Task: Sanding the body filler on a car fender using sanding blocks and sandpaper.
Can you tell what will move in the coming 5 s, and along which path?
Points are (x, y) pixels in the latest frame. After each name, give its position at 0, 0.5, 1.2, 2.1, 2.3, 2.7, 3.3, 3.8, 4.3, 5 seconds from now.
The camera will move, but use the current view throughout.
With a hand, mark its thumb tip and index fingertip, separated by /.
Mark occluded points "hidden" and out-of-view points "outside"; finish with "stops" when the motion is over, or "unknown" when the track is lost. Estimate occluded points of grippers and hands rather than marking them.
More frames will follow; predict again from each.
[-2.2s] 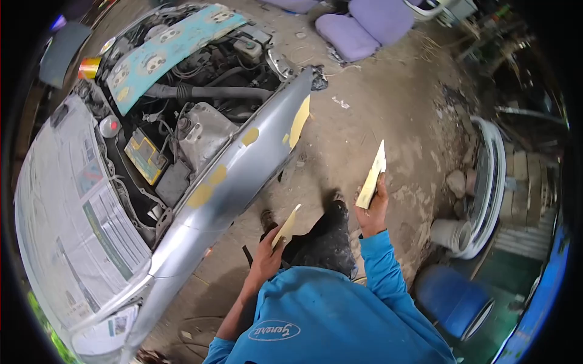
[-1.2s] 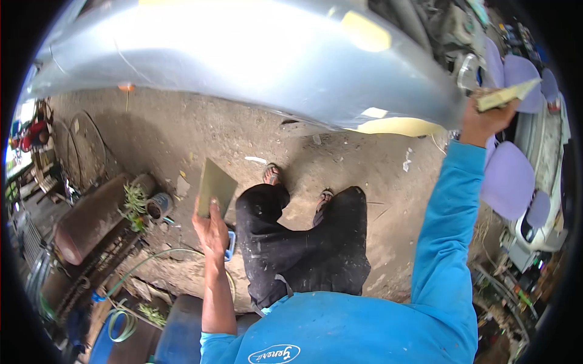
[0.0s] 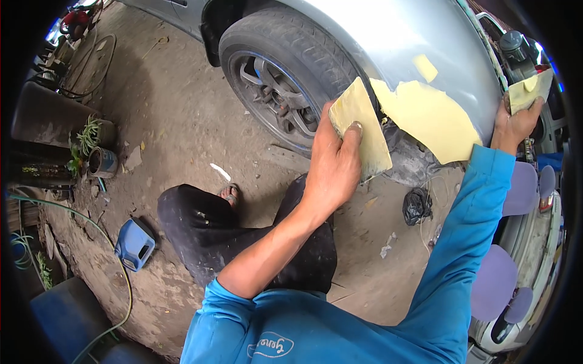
small yellow filler spreader: (362, 127) (357, 129) (365, 114) (366, 123) (370, 121) (373, 116) (378, 129) (359, 123) (367, 115) (373, 117)
large filler-smeared mixing plate: (530, 91) (536, 89) (543, 94) (542, 92) stops
left hand: (354, 128)/(352, 106) (352, 132)/(348, 107) (362, 118)/(359, 88) (356, 122)/(355, 94) (362, 116)/(360, 91) (369, 117)/(366, 92) (376, 132)/(375, 106) (350, 119)/(352, 96) (360, 108)/(358, 90) (373, 116)/(366, 89)

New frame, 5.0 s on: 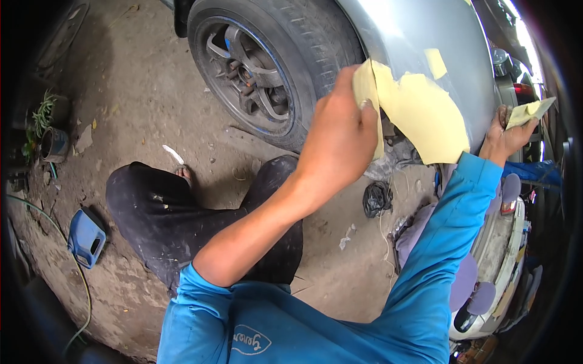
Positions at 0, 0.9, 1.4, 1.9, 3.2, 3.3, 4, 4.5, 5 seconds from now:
small yellow filler spreader: (368, 105) (310, 162) (235, 165) (204, 135) (260, 121) (271, 144) (372, 153) (372, 188) (400, 110)
large filler-smeared mixing plate: (529, 112) (523, 109) (516, 106) (514, 111) (508, 93) (505, 83) (425, 85) (474, 17) (474, 17)
left hand: (370, 104)/(364, 74) (307, 166)/(302, 150) (220, 158)/(226, 144) (198, 143)/(209, 127) (198, 128)/(251, 93) (227, 164)/(257, 118) (397, 176)/(404, 121) (376, 197)/(365, 165) (394, 143)/(393, 101)
right hand: (533, 119)/(527, 99) (531, 119)/(526, 100) (526, 117)/(521, 101) (524, 121)/(521, 106) (525, 108)/(518, 89) (525, 99)/(515, 81) (451, 60)/(418, 44) (504, 21)/outside unknown

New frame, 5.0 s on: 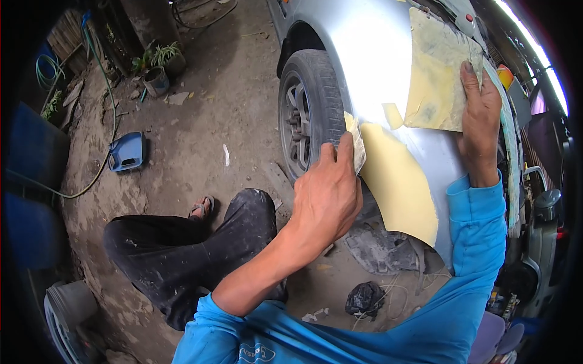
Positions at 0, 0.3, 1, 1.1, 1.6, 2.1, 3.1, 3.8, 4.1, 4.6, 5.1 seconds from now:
small yellow filler spreader: (354, 148) (367, 139) (381, 155) (377, 165) (368, 172) (362, 181) (359, 150) (324, 158) (325, 134) (332, 125) (335, 126)
large filler-smeared mixing plate: (443, 74) (443, 73) (444, 74) (446, 75) (444, 73) (443, 71) (405, 113) (412, 106) (457, 73) (455, 78) (454, 80)
left hand: (347, 179)/(346, 136) (363, 167)/(357, 134) (372, 182)/(370, 145) (366, 193)/(365, 153) (359, 199)/(356, 155) (365, 199)/(361, 163) (372, 188)/(382, 136) (324, 183)/(358, 157) (320, 151)/(359, 133) (322, 145)/(363, 127) (328, 143)/(365, 126)

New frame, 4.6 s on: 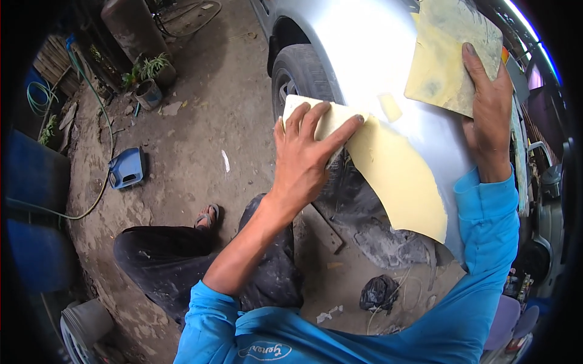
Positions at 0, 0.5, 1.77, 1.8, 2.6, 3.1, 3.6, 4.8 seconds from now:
small yellow filler spreader: (323, 123) (327, 123) (346, 141) (329, 140) (330, 130) (328, 129) (348, 171) (332, 128)
large filler-smeared mixing plate: (452, 59) (450, 61) (398, 104) (398, 106) (439, 72) (439, 78) (442, 87) (441, 78)
left hand: (316, 145)/(357, 122) (322, 142)/(359, 120) (360, 173)/(377, 150) (350, 168)/(367, 147) (333, 149)/(365, 120) (334, 147)/(361, 120) (355, 184)/(376, 163) (323, 152)/(364, 119)
right hand: (466, 51)/(460, 40) (468, 51)/(459, 38) (413, 82)/(398, 65) (412, 83)/(398, 67) (452, 61)/(447, 48) (458, 65)/(449, 51) (466, 78)/(458, 53) (460, 64)/(452, 48)

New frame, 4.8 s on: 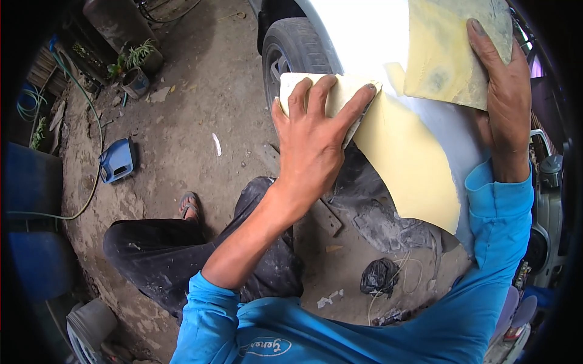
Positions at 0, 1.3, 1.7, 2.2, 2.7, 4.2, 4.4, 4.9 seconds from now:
small yellow filler spreader: (330, 103) (334, 111) (336, 114) (360, 170) (337, 186) (355, 128) (299, 127) (318, 76)
large filler-smeared mixing plate: (455, 50) (459, 47) (457, 48) (454, 56) (446, 56) (409, 82) (427, 63) (471, 56)
left hand: (321, 129)/(367, 92) (329, 133)/(375, 104) (333, 136)/(374, 100) (360, 188)/(389, 159) (326, 209)/(355, 173) (382, 190)/(386, 124) (317, 164)/(325, 126) (328, 106)/(344, 77)
right hand: (478, 36)/(466, 20) (479, 32)/(467, 20) (487, 41)/(475, 25) (494, 58)/(485, 36) (456, 16)/outside (429, 62)/(403, 44) (445, 44)/(418, 27) (494, 51)/(475, 34)

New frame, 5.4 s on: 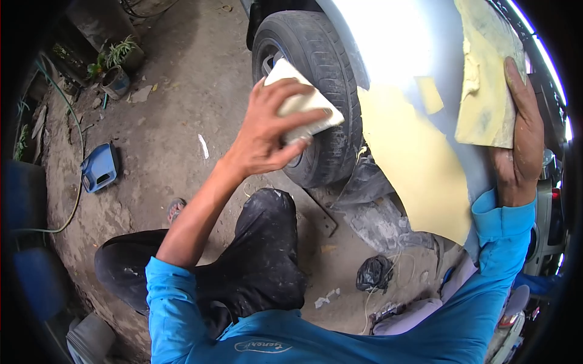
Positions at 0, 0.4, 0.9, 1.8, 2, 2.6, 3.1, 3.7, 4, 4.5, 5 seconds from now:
small yellow filler spreader: (301, 102) (388, 116) (340, 101) (337, 123) (363, 129) (333, 193) (300, 288) (249, 256) (285, 273) (286, 264) (295, 278)
large filler-smeared mixing plate: (489, 77) (450, 100) (487, 87) (465, 89) (461, 108) (505, 72) (345, 239) (346, 257) (342, 257) (351, 264) (385, 261)
left hand: (304, 140)/(330, 119) (387, 200)/(416, 145) (344, 142)/(365, 111) (349, 199)/(361, 114) (359, 184)/(380, 137) (339, 237)/(355, 186) (302, 329)/(304, 293) (268, 284)/(272, 254) (294, 297)/(309, 272) (288, 295)/(308, 274) (298, 302)/(318, 279)
right hand: (509, 70)/(487, 49) (477, 82)/(447, 57) (512, 81)/(493, 56) (492, 72)/(464, 45) (486, 86)/(455, 56) (514, 90)/(496, 55) (355, 251)/(349, 218) (352, 263)/(347, 244) (346, 266)/(343, 251) (362, 264)/(358, 250) (390, 270)/(388, 253)

